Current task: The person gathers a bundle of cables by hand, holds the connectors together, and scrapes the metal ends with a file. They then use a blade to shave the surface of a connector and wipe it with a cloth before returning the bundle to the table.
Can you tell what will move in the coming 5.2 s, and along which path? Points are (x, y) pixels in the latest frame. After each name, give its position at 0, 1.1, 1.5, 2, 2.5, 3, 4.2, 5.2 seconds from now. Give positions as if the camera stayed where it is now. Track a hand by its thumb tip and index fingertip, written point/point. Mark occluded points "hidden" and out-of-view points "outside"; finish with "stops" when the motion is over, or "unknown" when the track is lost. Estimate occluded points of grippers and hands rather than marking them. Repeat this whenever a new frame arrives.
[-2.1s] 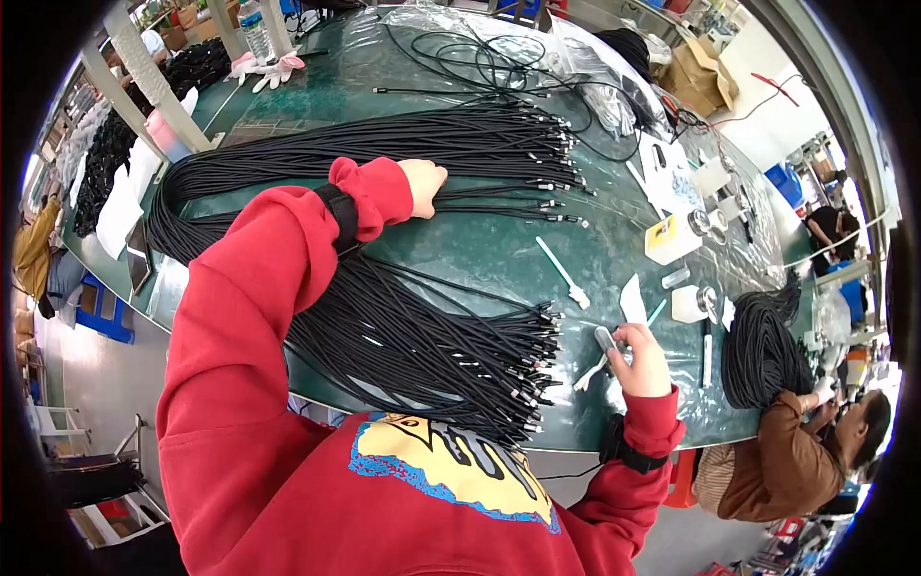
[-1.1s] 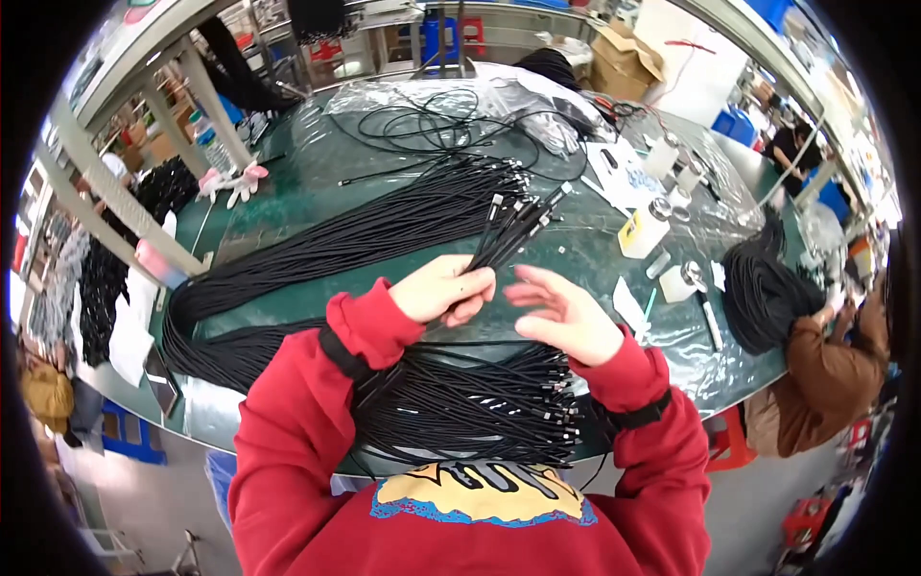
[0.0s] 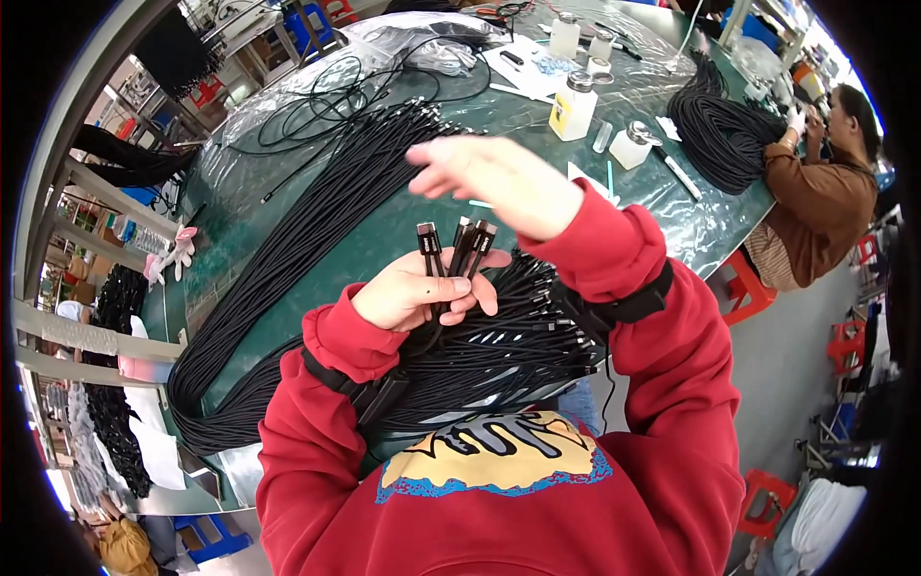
small bundle of black USB cables: (450, 266) (465, 273) (455, 264) (444, 305) (463, 416) (467, 395) (396, 363) (377, 330)
left hand: (470, 268)/(489, 265) (488, 283)/(490, 306) (475, 267)/(479, 287) (470, 316)/(479, 329) (488, 459)/(492, 452) (494, 394)/(518, 404) (431, 353)/(426, 323) (395, 305)/(426, 301)
right hand: (448, 135)/(424, 144) (465, 183)/(454, 180) (446, 190)/(449, 179) (399, 251)/(437, 271) (397, 371)/(447, 398) (421, 366)/(458, 358) (451, 381)/(451, 379) (444, 320)/(442, 341)

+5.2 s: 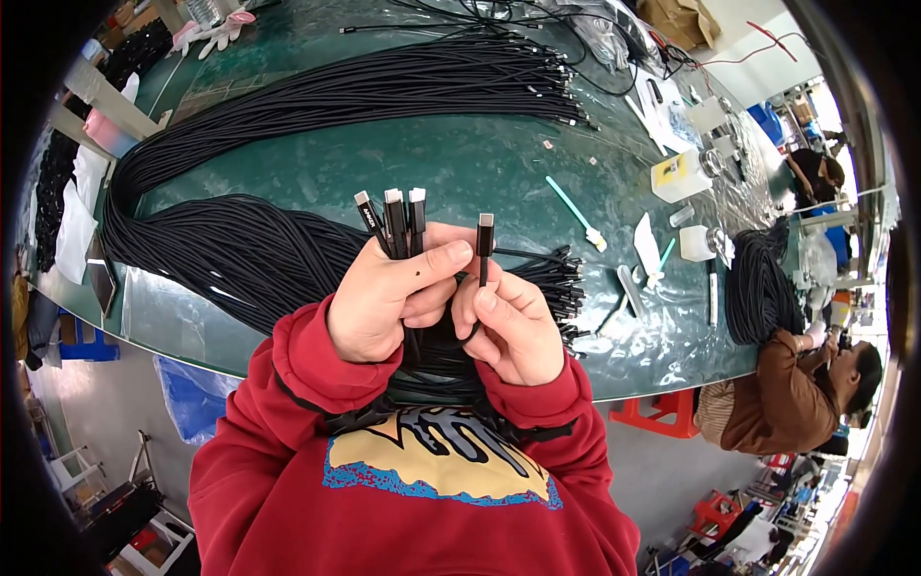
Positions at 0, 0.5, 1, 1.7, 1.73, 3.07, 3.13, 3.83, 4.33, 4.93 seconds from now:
small bundle of black USB cables: (406, 245) (438, 258) (409, 245) (411, 249) (412, 249) (406, 249) (403, 249) (406, 249) (401, 247) (438, 261)
left hand: (450, 234)/(483, 252) (477, 254)/(507, 247) (457, 245)/(477, 244) (474, 270)/(462, 273) (475, 269)/(465, 272) (467, 267)/(471, 237) (464, 266)/(466, 233) (461, 263)/(473, 234) (459, 255)/(467, 238) (468, 251)/(499, 247)
right hand: (487, 286)/(467, 306) (465, 289)/(460, 289) (489, 268)/(469, 266) (470, 292)/(455, 293) (468, 292)/(457, 295) (459, 294)/(459, 295) (453, 299)/(451, 297) (452, 306)/(439, 284) (459, 288)/(448, 314) (458, 284)/(452, 284)

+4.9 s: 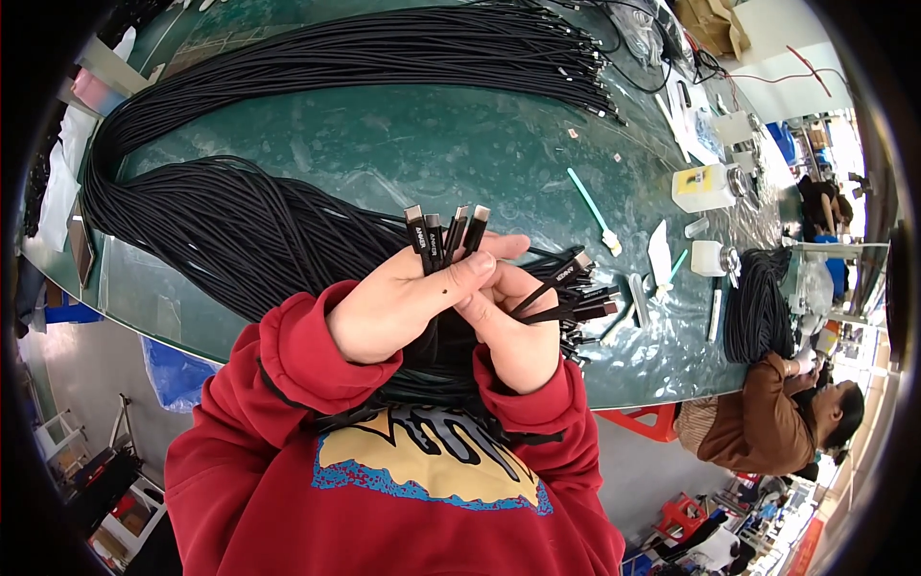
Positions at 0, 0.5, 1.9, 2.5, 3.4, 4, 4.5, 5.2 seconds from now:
small bundle of black USB cables: (443, 256) (467, 289) (525, 305) (538, 307) (535, 313) (547, 305) stops
left hand: (481, 252)/(515, 247) (480, 267)/(475, 222) (483, 247)/(517, 253) (464, 249)/(484, 231) (472, 263)/(483, 228) (473, 238)/(506, 228) (467, 250)/(473, 215) (463, 252)/(484, 223)
right hand: (465, 286)/(456, 283) (475, 293)/(451, 286) (460, 289)/(458, 280) (488, 287)/(464, 287) (451, 298)/(465, 297) (474, 284)/(475, 290) (459, 302)/(460, 308) (448, 300)/(462, 298)

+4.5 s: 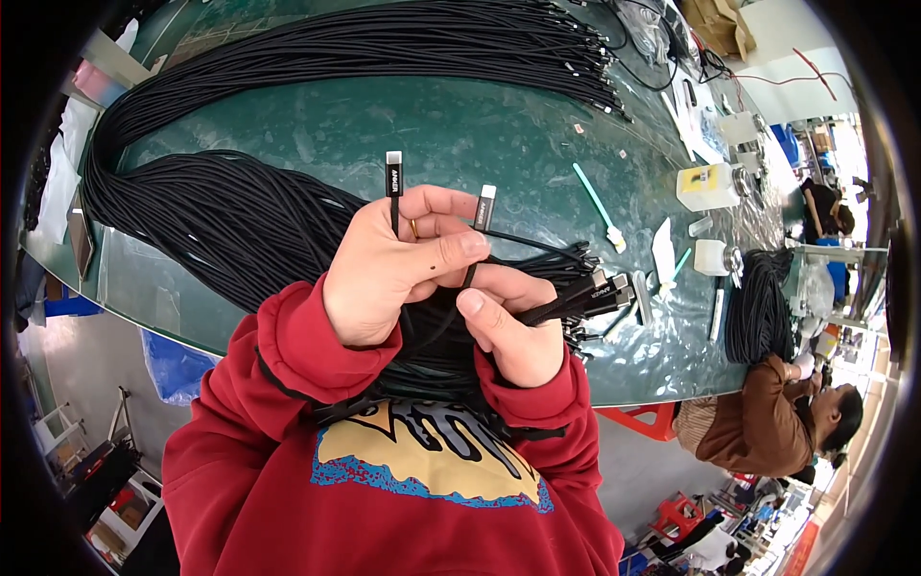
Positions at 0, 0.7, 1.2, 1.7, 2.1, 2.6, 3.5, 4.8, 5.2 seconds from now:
small bundle of black USB cables: (547, 310) (547, 303) (546, 304) (544, 306) (541, 303) (540, 302) (511, 369) (478, 355) (470, 347)
flat grey file: (643, 298) (643, 298) (643, 298) (643, 298) (643, 298) (643, 298) (643, 298) (653, 295) (562, 366)
left hand: (474, 244)/(480, 209) (469, 246)/(491, 216) (490, 243)/(509, 224) (476, 252)/(487, 239) (479, 253)/(494, 222) (478, 245)/(511, 210) (472, 390)/(473, 386) (526, 372)/(528, 358) (521, 369)/(523, 356)
right hand: (464, 297)/(464, 303) (453, 295)/(467, 293) (465, 288)/(456, 288) (474, 297)/(456, 308) (463, 297)/(454, 286) (456, 302)/(453, 255) (545, 380)/(549, 345) (645, 315)/(656, 308) (573, 396)/(594, 333)

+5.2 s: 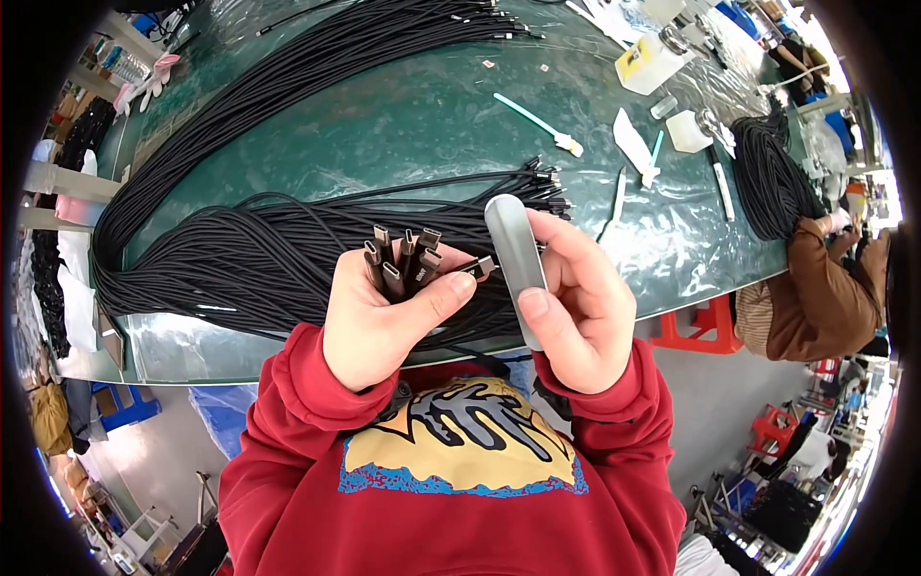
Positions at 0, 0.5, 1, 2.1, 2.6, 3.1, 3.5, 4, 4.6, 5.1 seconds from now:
small bundle of black USB cables: (404, 276) (419, 282) (404, 269) (400, 264) (402, 263) (404, 249) (382, 224) (414, 249) (380, 243) (382, 244)
flat grey file: (518, 269) (484, 189) (485, 179) (497, 257) (489, 226) (478, 199) (506, 245) (517, 177) (564, 200) (564, 200)
blade with white wrapped handle: (617, 206) (617, 206) (617, 206) (617, 206) (617, 206) (617, 206) (617, 206) (617, 206) (605, 228) (619, 242)
left hand: (464, 282)/(467, 270) (478, 295)/(481, 283) (471, 279)/(475, 260) (454, 253)/(461, 277) (456, 256)/(466, 276) (454, 241)/(463, 270) (425, 221)/(444, 259) (474, 255)/(483, 258) (425, 235)/(443, 218) (440, 234)/(459, 222)
right hand: (537, 295)/(533, 220) (504, 216)/(499, 149) (501, 194)/(499, 140) (509, 273)/(504, 203) (505, 239)/(506, 167) (501, 227)/(511, 150) (507, 268)/(503, 200) (514, 190)/(510, 146) (625, 204)/(620, 192) (616, 236)/(603, 223)

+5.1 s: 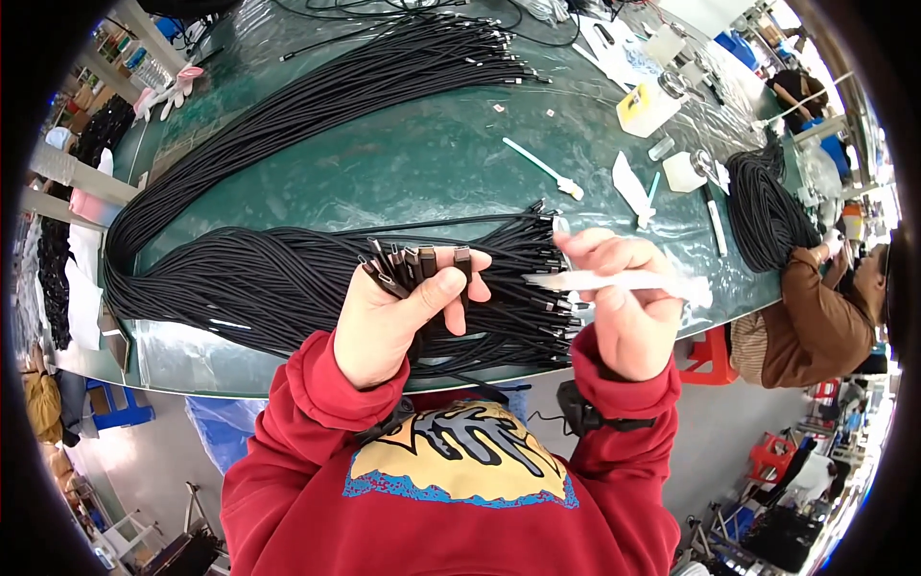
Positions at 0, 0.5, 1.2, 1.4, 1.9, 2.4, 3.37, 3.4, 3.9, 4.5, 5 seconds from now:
small bundle of black USB cables: (407, 278) (415, 285) (415, 288) (415, 289) (416, 289) (407, 287) (399, 288) (399, 288) (401, 283) (425, 292) (442, 310)
flat grey file: (561, 230) (561, 230) (561, 230) (561, 230) (561, 230) (561, 230) (561, 230) (561, 230) (561, 230) (561, 230) (585, 243)
blade with white wrapped handle: (616, 284) (581, 318) (587, 324) (591, 326) (602, 326) (594, 336) (574, 363) (574, 364) (588, 361) (651, 233) (644, 231)
left hand: (460, 272)/(476, 262) (472, 287)/(484, 280) (476, 290)/(487, 287) (474, 290)/(487, 282) (475, 289)/(487, 279) (477, 305)/(479, 286) (484, 305)/(470, 292) (484, 305)/(469, 291) (482, 302)/(473, 289) (485, 298)/(488, 293) (492, 321)/(500, 302)
right hand: (613, 278)/(603, 267) (549, 309)/(542, 300) (539, 311)/(541, 300) (542, 309)/(543, 305) (551, 309)/(550, 301) (560, 320)/(552, 307) (525, 332)/(532, 321) (525, 332)/(532, 321) (535, 328)/(540, 318) (633, 246)/(643, 247) (583, 261)/(591, 246)

